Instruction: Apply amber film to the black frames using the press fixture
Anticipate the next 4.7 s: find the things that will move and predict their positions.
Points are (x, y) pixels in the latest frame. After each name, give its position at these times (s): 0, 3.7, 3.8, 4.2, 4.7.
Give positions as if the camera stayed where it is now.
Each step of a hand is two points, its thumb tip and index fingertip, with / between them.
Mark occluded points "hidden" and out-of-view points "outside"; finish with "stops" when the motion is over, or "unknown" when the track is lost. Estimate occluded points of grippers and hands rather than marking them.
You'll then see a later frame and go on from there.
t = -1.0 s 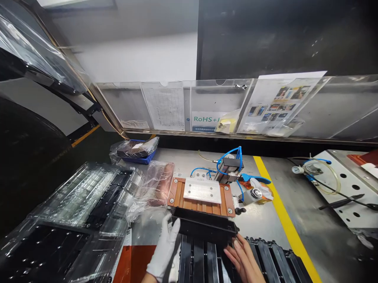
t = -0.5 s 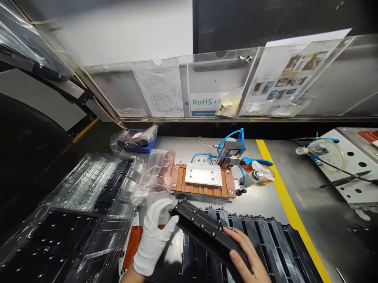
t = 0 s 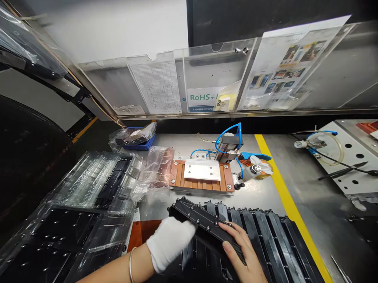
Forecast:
black plastic frame: (207, 230) (102, 179) (99, 182) stops
amber film strip: (149, 231) (149, 231) (149, 231) (148, 246) (143, 251)
amber film strip: (136, 237) (136, 237) (136, 237) (136, 246) (131, 255)
left hand: (185, 233)/(191, 229) (94, 183)/(92, 172) (97, 199)/(101, 187) (130, 275)/(129, 261) outside/(127, 267)

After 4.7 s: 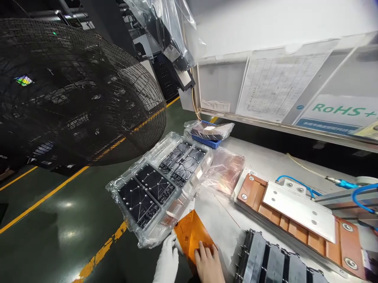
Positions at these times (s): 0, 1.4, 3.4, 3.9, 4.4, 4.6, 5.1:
amber film strip: (200, 240) (196, 228) (236, 240) (257, 254) (238, 274) (247, 274) (281, 269)
amber film strip: (186, 233) (188, 224) (217, 234) (221, 231) (219, 257) (216, 248) hidden
right hand: (201, 261)/(194, 250) (196, 233)/(191, 234) (243, 232)/(233, 227) (240, 268)/(237, 241) (239, 281)/(233, 274) (247, 276)/(244, 278) (282, 259)/(270, 255)

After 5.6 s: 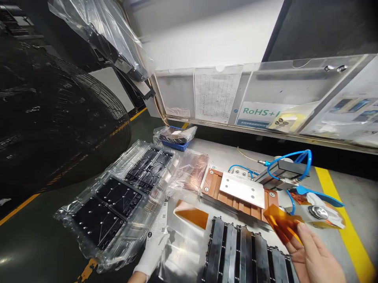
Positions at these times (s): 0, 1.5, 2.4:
amber film strip: (283, 225) (244, 192) (242, 190)
right hand: (297, 223)/(289, 219) (268, 200)/(271, 213) (263, 193)/(272, 202)

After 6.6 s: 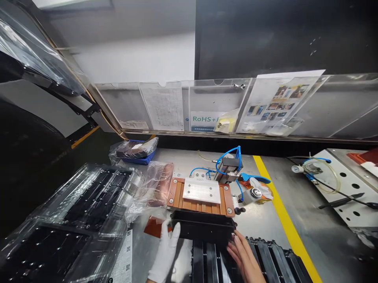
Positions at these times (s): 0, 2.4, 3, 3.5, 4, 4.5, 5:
black plastic frame: (203, 229) (185, 278) outside outside outside outside outside
left hand: (177, 224)/(173, 219) (182, 269)/(180, 259) outside outside (144, 272)/outside outside/(152, 270) (146, 279)/(156, 260)
right hand: (238, 237)/(231, 230) (210, 282)/(202, 267) outside/(192, 282) outside (170, 269)/(169, 250) (162, 263)/(161, 264) (171, 271)/(165, 275)

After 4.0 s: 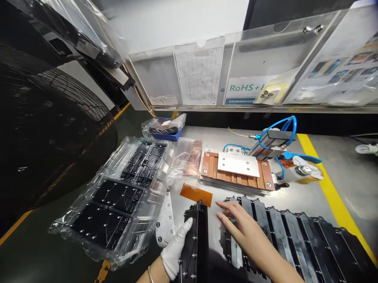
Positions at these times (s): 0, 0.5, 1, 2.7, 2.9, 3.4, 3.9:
black plastic frame: (194, 244) (195, 237) (197, 238) (190, 246) (193, 249) (198, 257) (202, 267)
left hand: (192, 217)/(208, 228) (190, 226)/(193, 219) (196, 221)/(198, 212) (178, 223)/(182, 216) (181, 227)/(188, 224) unknown
right hand: (218, 217)/(213, 205) (207, 213)/(205, 215) (213, 221)/(208, 223) (201, 241)/(199, 250) (190, 275)/outside (220, 231)/(217, 215) (234, 250)/(222, 241)

